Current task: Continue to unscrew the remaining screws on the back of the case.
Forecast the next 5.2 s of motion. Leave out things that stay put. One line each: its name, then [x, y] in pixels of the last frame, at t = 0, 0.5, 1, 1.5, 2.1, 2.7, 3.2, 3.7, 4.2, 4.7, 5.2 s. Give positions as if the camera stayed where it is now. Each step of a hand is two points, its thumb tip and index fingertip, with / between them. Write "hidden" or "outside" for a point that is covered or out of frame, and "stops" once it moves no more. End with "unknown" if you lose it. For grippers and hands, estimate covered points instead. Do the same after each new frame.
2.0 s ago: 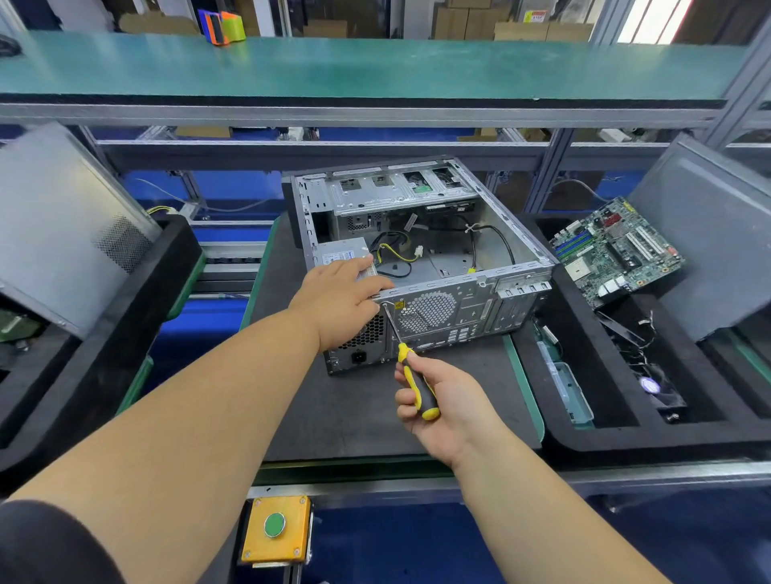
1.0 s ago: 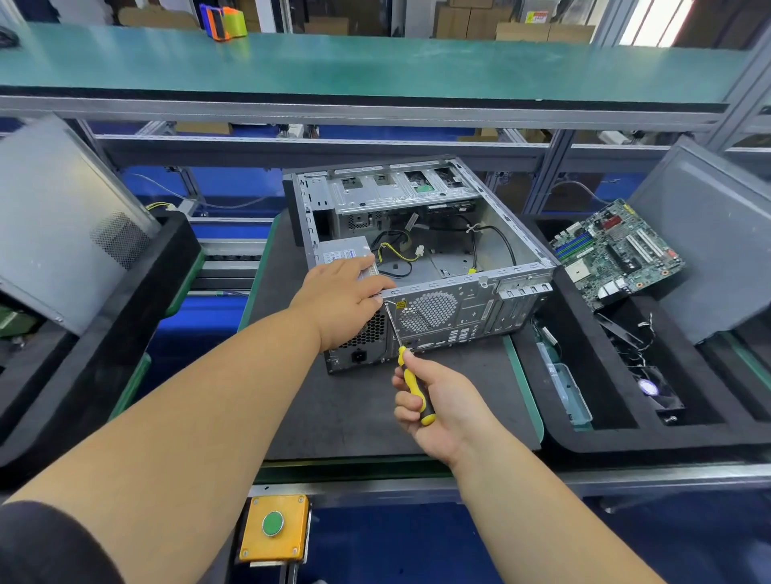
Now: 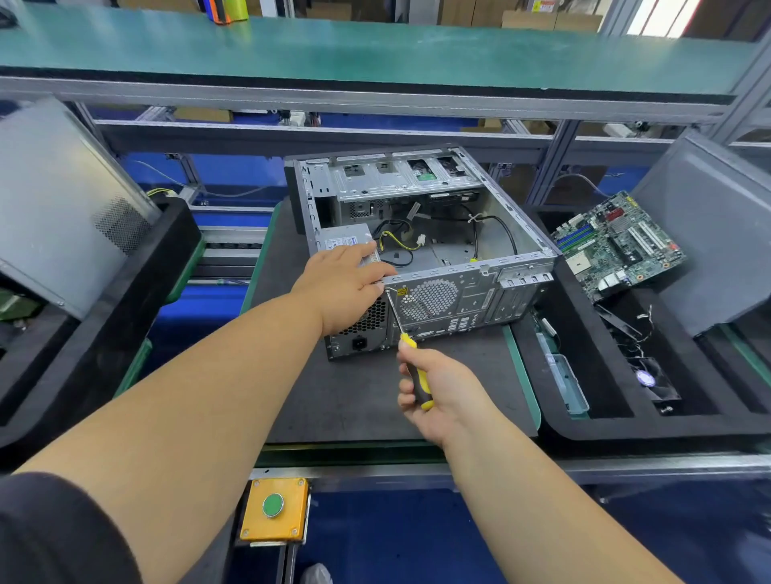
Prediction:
yellow and black screwdriver: [411, 355] [410, 356] [412, 354] [411, 352] [413, 354] [413, 354] [410, 338] [415, 344] [415, 350] [412, 354] [409, 354]
left hand: [377, 278]/[396, 267] [379, 278]/[396, 266] [378, 279]/[396, 266] [379, 279]/[396, 265] [379, 279]/[396, 267] [379, 279]/[396, 266] [368, 259]/[391, 240] [358, 303]/[376, 316] [374, 301]/[396, 299] [388, 297]/[398, 297] [387, 296]/[398, 296]
right hand: [394, 347]/[395, 357] [410, 347]/[385, 361] [407, 337]/[391, 357] [393, 340]/[402, 349] [400, 337]/[392, 355] [405, 337]/[390, 354] [392, 341]/[410, 348] [407, 340]/[402, 340] [403, 347]/[412, 342] [407, 341]/[404, 339] [398, 344]/[406, 334]

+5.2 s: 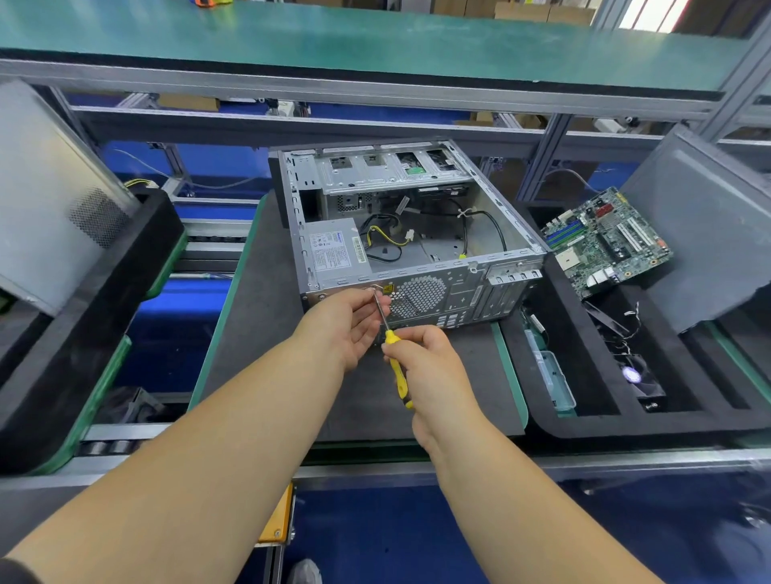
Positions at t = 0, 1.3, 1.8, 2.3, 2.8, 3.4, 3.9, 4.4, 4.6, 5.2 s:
yellow and black screwdriver: [394, 354] [391, 357] [389, 356] [391, 354] [394, 355] [396, 346] [399, 366] [498, 319] [524, 324] [606, 329]
small silver screw: [373, 289] [373, 289] [373, 289] [373, 289] [373, 289] [373, 289] [383, 294] [460, 320] [486, 319] hidden
left hand: [373, 294]/[384, 293] [385, 295]/[382, 301] [379, 299]/[384, 298] [373, 304]/[386, 296] [377, 294]/[385, 294] [375, 292]/[385, 294] [383, 293]/[392, 296] [453, 319]/[460, 329] [483, 321]/[492, 327] [508, 325]/[518, 335]
right hand: [383, 343]/[392, 333] [374, 346]/[375, 344] [384, 345]/[359, 353] [382, 341]/[369, 346] [382, 347]/[382, 351] [381, 348]/[399, 337] [395, 360]/[389, 356] [460, 316]/[461, 309] [488, 322]/[486, 320] [579, 333]/[577, 333]

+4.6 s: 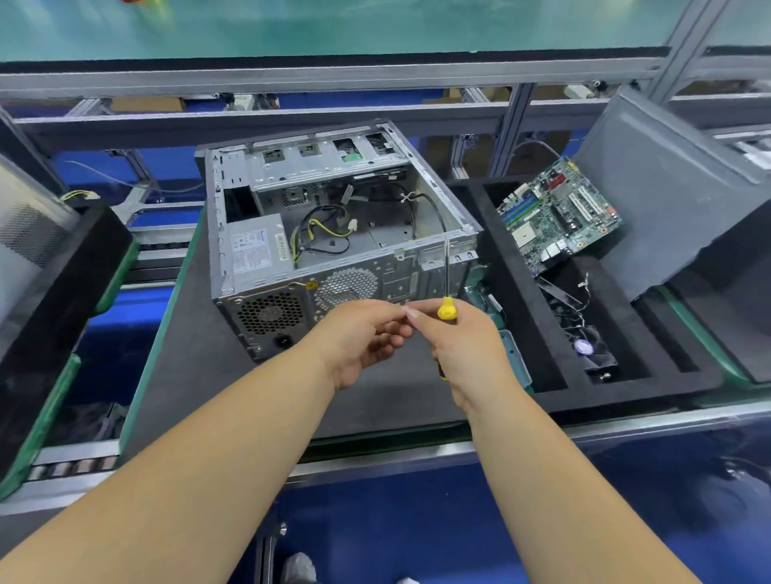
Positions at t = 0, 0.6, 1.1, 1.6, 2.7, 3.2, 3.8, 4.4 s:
yellow and black screwdriver: [447, 309] [546, 305] [463, 278] [316, 318] [258, 351] [265, 363] [256, 368] [244, 373]
left hand: [407, 310]/[416, 315] [441, 310]/[451, 320] [403, 271]/[418, 271] [241, 299]/[249, 266] [224, 316]/[237, 278] [227, 315]/[238, 277] [225, 314]/[235, 277] [248, 311]/[252, 321]
right hand: [411, 311]/[409, 309] [520, 312]/[518, 312] [455, 297]/[458, 278] [316, 316]/[310, 315] [260, 347]/[249, 351] [257, 347]/[234, 367] [242, 345]/[237, 374] [230, 349]/[222, 372]

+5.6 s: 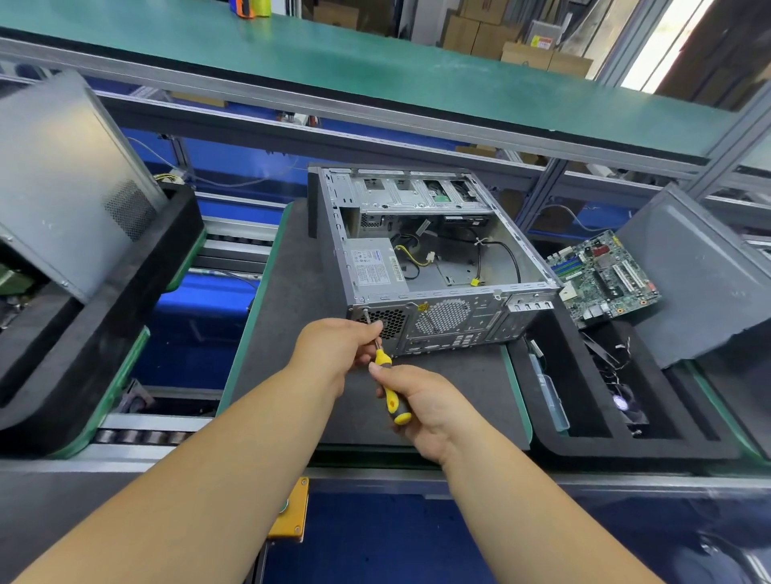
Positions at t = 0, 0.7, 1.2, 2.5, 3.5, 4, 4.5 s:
right hand: [365, 366]/[369, 379] [361, 375]/[371, 383] [380, 371]/[360, 384] [376, 375]/[367, 382] [371, 379]/[367, 386] [367, 372]/[368, 384] [373, 378]/[369, 383]

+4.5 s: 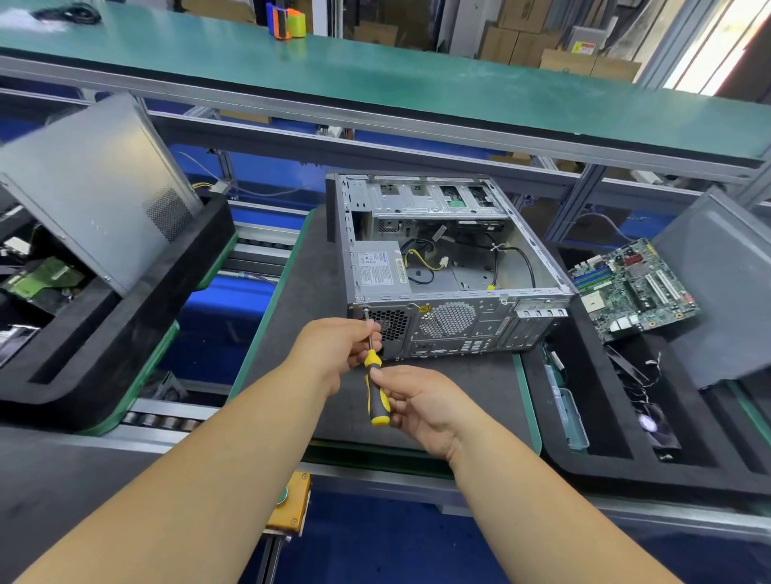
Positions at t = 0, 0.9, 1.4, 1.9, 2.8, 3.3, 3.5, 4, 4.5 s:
yellow and black screwdriver: [375, 373] [373, 375] [375, 376] [374, 375] [391, 382] [505, 360] [565, 370] [644, 376] [613, 350]
small silver screw: [366, 309] [366, 309] [366, 309] [366, 309] [370, 322] [460, 349] [526, 366] [609, 379] hidden
left hand: [372, 326]/[378, 328] [367, 322]/[376, 326] [362, 317]/[376, 319] [369, 312]/[372, 315] [369, 321]/[374, 321] [452, 344]/[462, 356] [527, 367]/[535, 376] [604, 381]/[618, 387] [549, 356]/[568, 358]
right hand: [365, 374]/[363, 380] [375, 368]/[351, 376] [362, 371]/[361, 376] [350, 374]/[362, 377] [376, 380]/[384, 386] [480, 366]/[480, 369] [534, 371]/[530, 368] [611, 384]/[618, 384] [596, 361]/[592, 354]

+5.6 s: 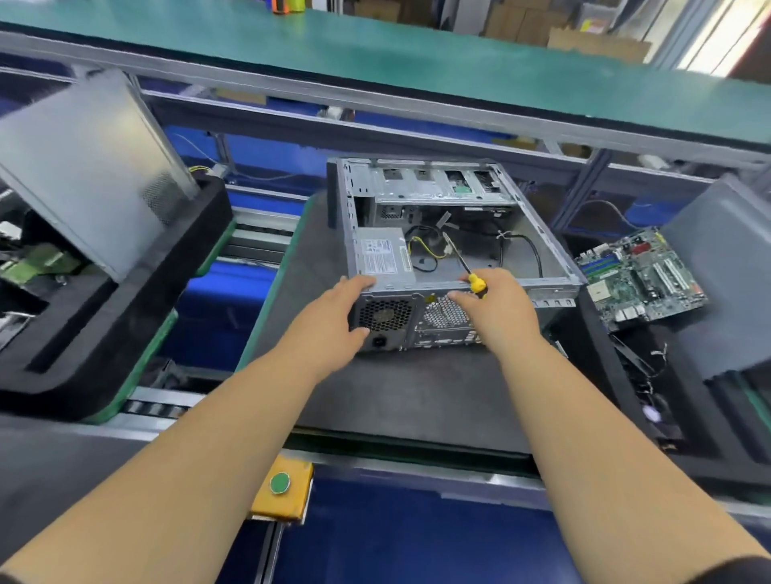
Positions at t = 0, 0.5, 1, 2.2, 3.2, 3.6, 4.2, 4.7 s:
yellow and black screwdriver: [473, 279] [491, 322] [528, 384] [427, 510] [400, 529] [402, 529] [402, 531] [394, 545]
open metal computer case: [445, 250] [463, 286] [494, 340] [488, 364] stops
left hand: [364, 329]/[375, 277] [356, 375]/[380, 321] [375, 463]/[405, 395] [351, 506]/[361, 475] [373, 482]/[385, 467] [382, 474]/[386, 465] [378, 478]/[386, 467] [382, 469]/[384, 466]
right hand: [450, 290]/[466, 292] [468, 329]/[484, 339] [500, 393]/[516, 400] [421, 523]/[428, 523] [399, 537]/[399, 536] [402, 537]/[398, 535] [404, 536]/[397, 538] [394, 539]/[374, 546]

